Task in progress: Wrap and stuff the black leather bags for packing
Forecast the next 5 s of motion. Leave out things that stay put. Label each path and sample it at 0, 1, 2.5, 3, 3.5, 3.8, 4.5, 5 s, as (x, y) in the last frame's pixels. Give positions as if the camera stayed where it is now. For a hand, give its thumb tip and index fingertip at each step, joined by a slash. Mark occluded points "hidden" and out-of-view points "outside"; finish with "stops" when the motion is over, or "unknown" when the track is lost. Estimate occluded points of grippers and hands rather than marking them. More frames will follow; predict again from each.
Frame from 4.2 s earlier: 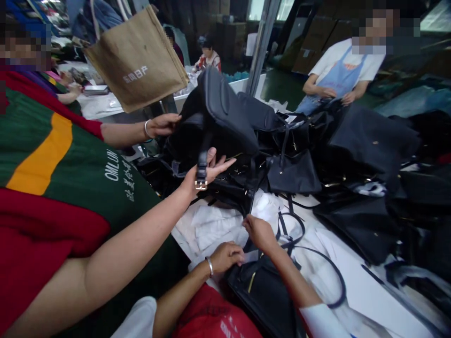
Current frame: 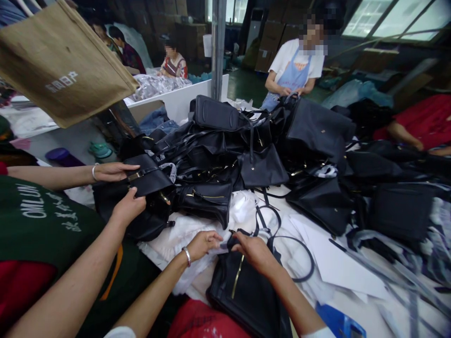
small black leather bag with gold zipper: (248, 284) (262, 288) (260, 287) (262, 286) (258, 290) (261, 286) (260, 283) (262, 283)
long translucent plastic strap sleeve: (222, 243) (231, 249) (236, 245) (242, 268) (241, 257) stops
left hand: (220, 246)/(222, 242) (233, 246)/(231, 246) (234, 236)/(235, 240) (243, 265)/(240, 266) (239, 255)/(237, 258) (238, 256)/(237, 258) (238, 250)/(238, 251) (242, 250)/(239, 254)
right hand: (236, 246)/(233, 239) (240, 250)/(239, 239) (243, 254)/(243, 238) (249, 262)/(249, 273) (267, 274)/(264, 273) (271, 247)/(268, 240) (259, 242)/(257, 238) (253, 249)/(249, 243)

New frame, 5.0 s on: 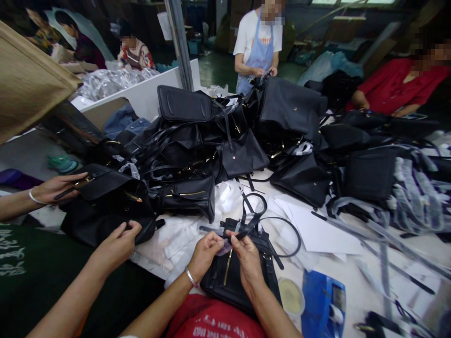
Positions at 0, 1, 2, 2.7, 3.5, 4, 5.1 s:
small black leather bag with gold zipper: (241, 270) (242, 268) (239, 268) (239, 268) (232, 285) (244, 298) (243, 315)
long translucent plastic strap sleeve: (225, 245) (225, 245) (223, 238) (220, 238) (218, 271) outside outside
left hand: (224, 241)/(222, 246) (220, 246)/(225, 249) (220, 236)/(222, 237) (215, 235)/(216, 237) unknown
right hand: (234, 238)/(231, 233) (233, 239)/(232, 237) (230, 239)/(228, 241) (230, 240)/(227, 240) (247, 272)/(249, 278) (222, 320)/(227, 314) outside/(223, 332)

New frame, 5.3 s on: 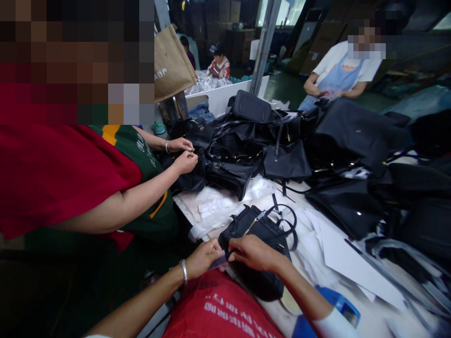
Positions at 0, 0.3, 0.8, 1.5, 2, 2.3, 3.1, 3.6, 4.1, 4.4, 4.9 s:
small black leather bag with gold zipper: (256, 250) (258, 251) (262, 247) (264, 245) (260, 240) (259, 238) (260, 235) stops
long translucent plastic strap sleeve: (221, 260) (220, 248) (224, 239) (231, 227) (241, 219) (251, 215) (250, 211) (250, 212) (251, 212) (254, 211) (257, 212)
left hand: (224, 251)/(220, 253) (222, 240)/(220, 245) (224, 232)/(222, 237) (234, 219)/(231, 223) (241, 213)/(239, 217) (250, 215)/(250, 215) (250, 210)/(250, 211) (256, 206)/(254, 211) (253, 210)/(251, 214) (256, 209)/(253, 211) (261, 210)/(259, 214)
right hand: (237, 256)/(234, 255) (236, 248)/(237, 247) (235, 244)/(234, 236) (243, 226)/(241, 225) (257, 215)/(255, 216) (253, 215)/(253, 218) (263, 208)/(259, 205) (261, 212)/(257, 205) (266, 211)/(267, 204) (267, 211)/(269, 205) (267, 215)/(263, 210)

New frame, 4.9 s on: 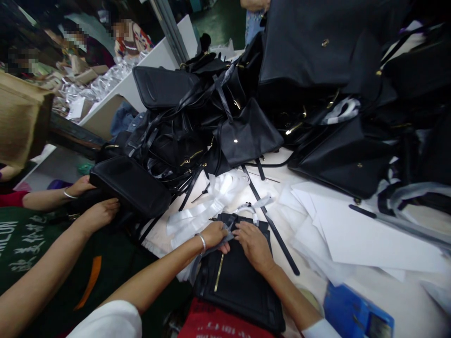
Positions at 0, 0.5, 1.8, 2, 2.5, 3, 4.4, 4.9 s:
right hand: (239, 236)/(233, 231) (252, 227)/(245, 222) (239, 220)/(238, 218) (237, 223)/(236, 218) (240, 231)/(239, 224) (235, 229)/(234, 229) (242, 224)/(241, 224) (240, 234)/(240, 236)

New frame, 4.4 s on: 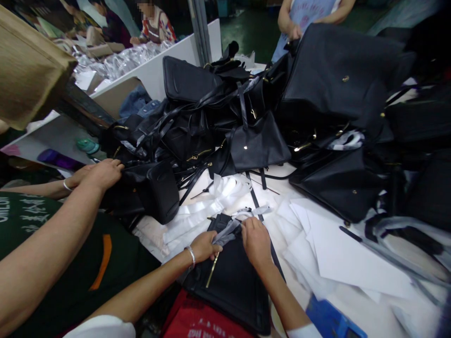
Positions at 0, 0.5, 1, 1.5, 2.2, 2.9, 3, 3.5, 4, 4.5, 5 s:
small black leather bag with gold zipper: (231, 277) (230, 278) (229, 275) (228, 275) (228, 313) (228, 282) (229, 278) (227, 279) (227, 285) (228, 298) (219, 307)
long translucent plastic strap sleeve: (225, 235) (227, 234) (215, 244) (201, 249) (193, 252) (277, 193) (271, 197) (281, 214) stops
white foam wrapping sheet: hidden hidden hidden hidden hidden hidden hidden (299, 257) (299, 257) (303, 254) (299, 286)
left hand: (223, 250)/(219, 247) (229, 245)/(224, 247) (198, 269)/(197, 247) (177, 274)/(181, 275) (200, 251)/(204, 262) (191, 259)/(188, 268) (196, 266)/(194, 271) (209, 262)/(209, 263) (213, 265)/(214, 256) (212, 270)/(211, 263) (198, 267)/(201, 272)
right hand: (243, 228)/(241, 228) (240, 237)/(239, 239) (250, 226)/(249, 230) (247, 227)/(247, 230) (224, 277)/(229, 257) (270, 211)/(272, 210) (264, 217)/(271, 212) (259, 295)/(260, 281) (300, 267)/(308, 264) (299, 261)/(303, 258) (367, 300)/(365, 285)

